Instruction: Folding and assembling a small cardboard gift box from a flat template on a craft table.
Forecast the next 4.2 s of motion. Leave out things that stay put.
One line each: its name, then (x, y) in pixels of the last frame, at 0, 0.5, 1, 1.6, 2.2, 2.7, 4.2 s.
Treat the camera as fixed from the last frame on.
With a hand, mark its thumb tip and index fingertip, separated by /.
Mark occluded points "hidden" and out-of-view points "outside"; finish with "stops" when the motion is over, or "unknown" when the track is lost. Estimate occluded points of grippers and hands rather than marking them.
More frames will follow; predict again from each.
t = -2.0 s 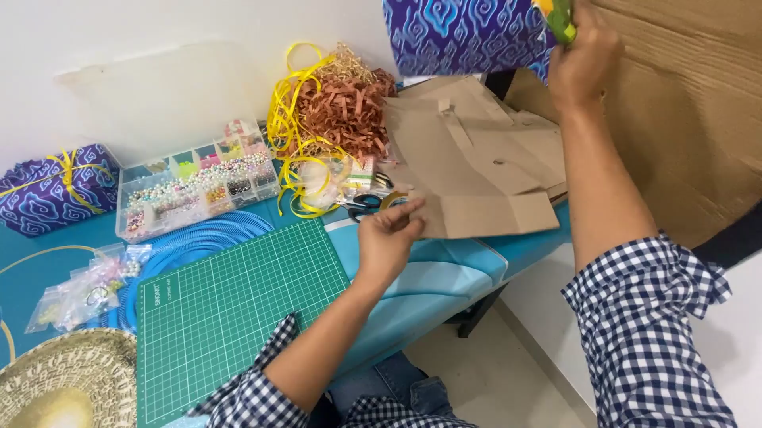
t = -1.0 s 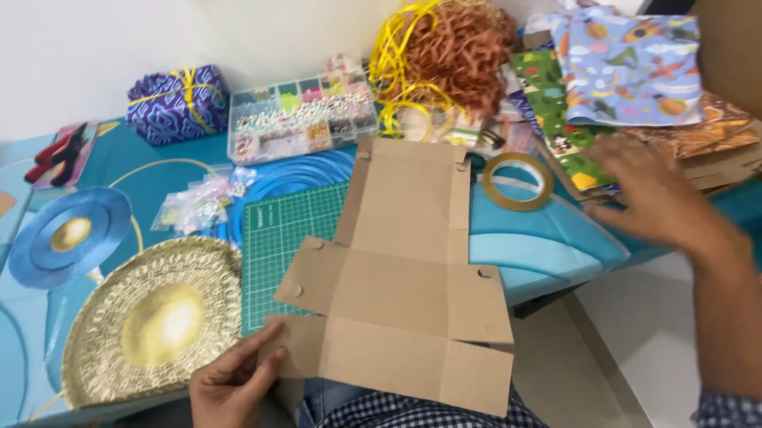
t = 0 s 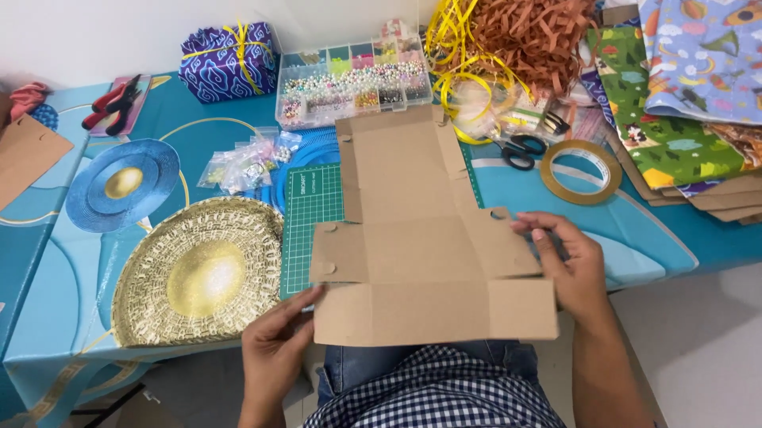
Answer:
brown cardboard box template: (417, 238) (408, 231) (414, 230) (448, 253) (446, 250) (447, 230) (416, 216)
left hand: (321, 321)/(315, 291) (320, 321)/(316, 321) (344, 298)/(346, 304) (375, 349)/(367, 251) (388, 255)/(402, 252) (401, 266)/(401, 262) (378, 250)/(377, 250)
right hand: (534, 230)/(522, 217) (500, 334)/(497, 256) (525, 255)/(548, 218) (490, 324)/(472, 338) (514, 324)/(508, 333) (493, 324)/(494, 316) (476, 284)/(471, 285)

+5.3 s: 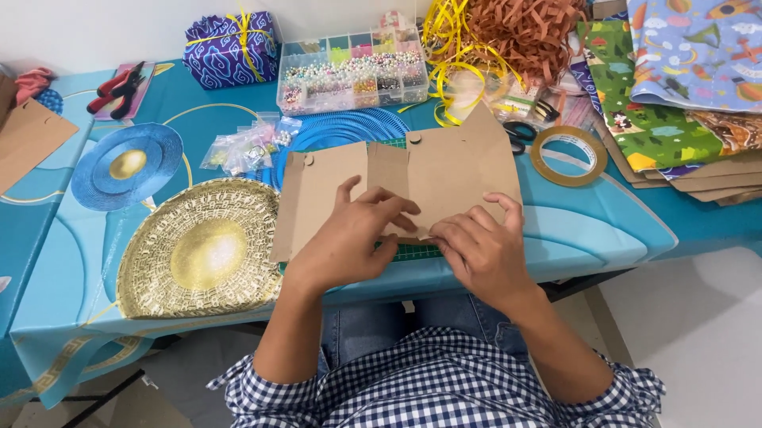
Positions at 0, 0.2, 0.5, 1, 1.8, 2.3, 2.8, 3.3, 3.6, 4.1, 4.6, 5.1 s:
brown cardboard box template: (402, 190) (403, 192) (403, 193) (416, 182) (422, 177) stops
left hand: (392, 241)/(415, 220) (369, 253)/(387, 209) (360, 257)/(367, 245) (397, 221)/(403, 225) (414, 220)/(415, 223) (416, 220)/(421, 222) (408, 223)/(423, 199) (411, 225)/(418, 201) (421, 249)/(420, 221) (413, 224)/(414, 224) (402, 223)/(409, 223) (444, 224)/(446, 224)
right hand: (430, 232)/(431, 235) (431, 234)/(432, 237) (431, 236)/(429, 239) (425, 230)/(423, 241) (441, 227)/(430, 240) (435, 229)/(429, 243) (436, 228)/(428, 239) (434, 220)/(432, 233) (434, 221)/(434, 229) (433, 229)/(431, 225) (509, 220)/(539, 185) (478, 215)/(482, 212)

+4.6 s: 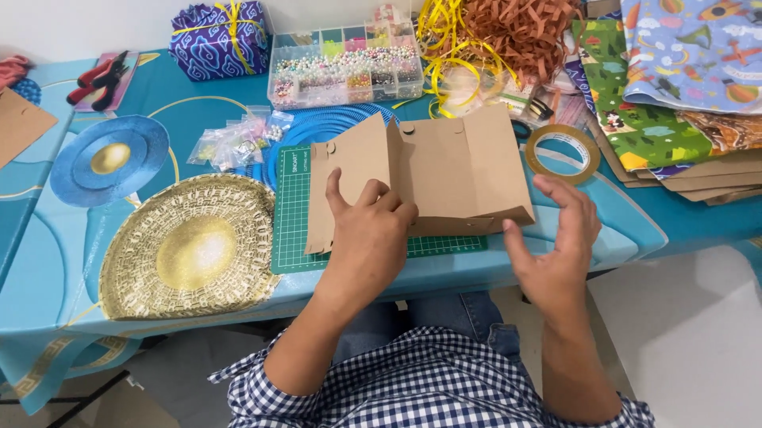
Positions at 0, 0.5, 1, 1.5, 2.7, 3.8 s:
brown cardboard box template: (417, 176) (417, 173) (394, 168) (393, 162) (390, 162) (385, 172)
left hand: (399, 222)/(406, 222) (442, 223)/(444, 223) (440, 219)/(429, 217) (429, 209)/(424, 212) (434, 218)/(440, 224) (440, 214)/(443, 218)
right hand: (508, 219)/(538, 185) (476, 214)/(480, 211) (448, 221)/(456, 210) (462, 199)/(460, 214) (451, 218)/(449, 225) (456, 234)/(443, 243)

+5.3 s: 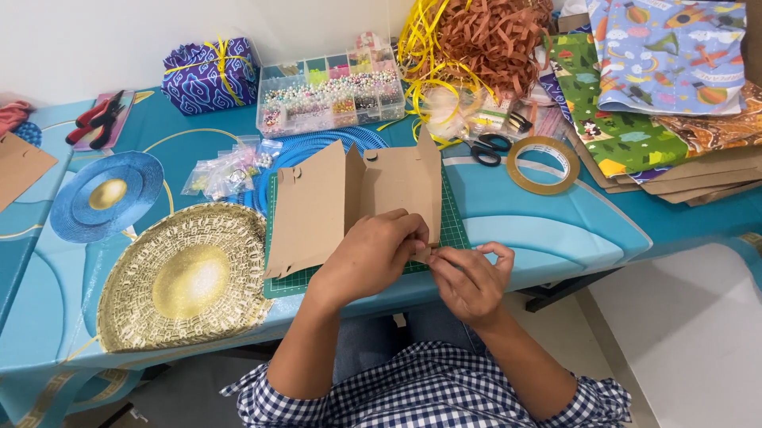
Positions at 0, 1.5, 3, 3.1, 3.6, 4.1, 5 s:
brown cardboard box template: (363, 197) (360, 200) (404, 229) (419, 244) (392, 245) (400, 233) (393, 209)
left hand: (420, 241)/(421, 244) (410, 254)/(416, 246) (347, 291)/(362, 310) (319, 295)/(342, 308) (290, 224)/(317, 227) (311, 232)/(347, 212) (363, 241)/(361, 241)
right hand: (434, 257)/(428, 263) (432, 248)/(433, 242) (480, 170)/(473, 157) (454, 185)/(450, 164) (464, 212)/(441, 199) (460, 283)/(424, 226) (393, 236)/(405, 232)

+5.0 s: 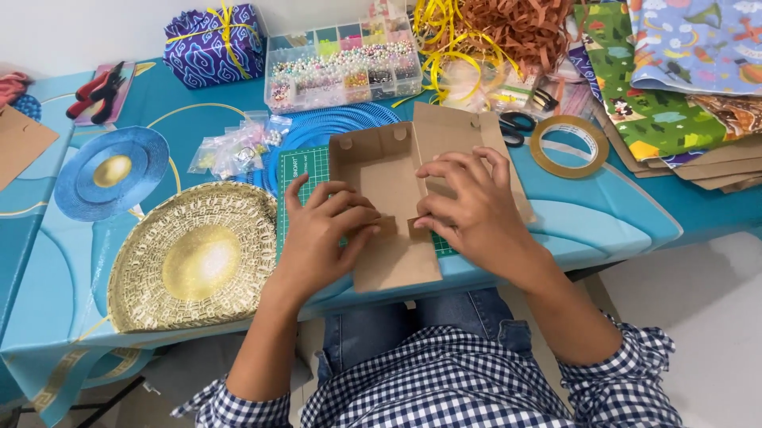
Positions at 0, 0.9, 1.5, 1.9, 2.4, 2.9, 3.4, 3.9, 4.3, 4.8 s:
brown cardboard box template: (411, 190) (407, 181) (414, 177) (414, 171) (414, 167) (414, 167) (413, 164) (415, 165) (413, 163) (410, 158)
left hand: (380, 224)/(377, 224) (402, 211)/(397, 211) (412, 208)/(400, 201) (419, 207)/(406, 198) (414, 200)/(406, 199) (379, 201)/(400, 192) (407, 198)/(407, 177) (413, 195)/(408, 194) (412, 198)/(407, 197) (405, 198)/(402, 195)
right hand: (411, 219)/(423, 214) (411, 286)/(415, 258) (415, 273)/(418, 249) (416, 258)/(418, 240) (413, 259)/(406, 233) (405, 261)/(407, 240) (405, 262)/(411, 227) (407, 253)/(413, 236) (407, 253)/(405, 240) (420, 225)/(411, 216)

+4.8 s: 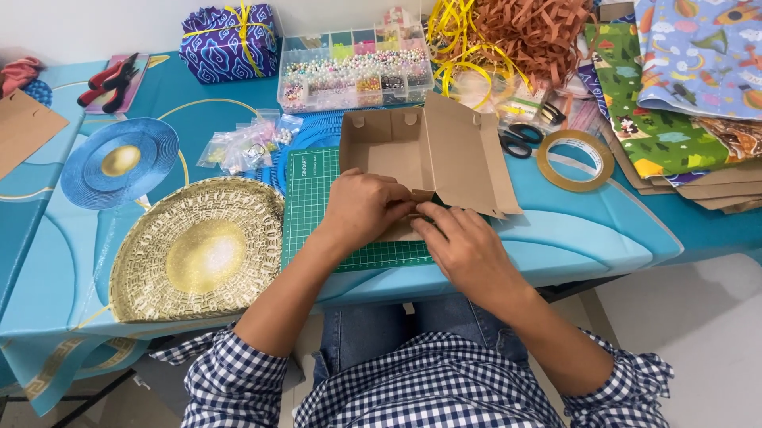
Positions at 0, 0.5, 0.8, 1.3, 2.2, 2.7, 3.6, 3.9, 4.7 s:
brown cardboard box template: (419, 164) (406, 160) (405, 158) (406, 157) (410, 157) stops
left hand: (411, 204)/(409, 201) (408, 212)/(411, 209) (413, 209)/(430, 197) (421, 194)/(421, 194) (427, 196)/(432, 200) (420, 206)/(423, 203) (422, 200)/(426, 198) (419, 198)/(426, 194) (419, 192)/(428, 194)
right hand: (426, 231)/(417, 221) (432, 213)/(426, 206) (433, 209)/(429, 208) (433, 207)/(430, 210) (439, 212)/(440, 210) (439, 210)/(438, 214) (434, 206)/(431, 203) (432, 209)/(432, 208) (432, 208)/(433, 201)

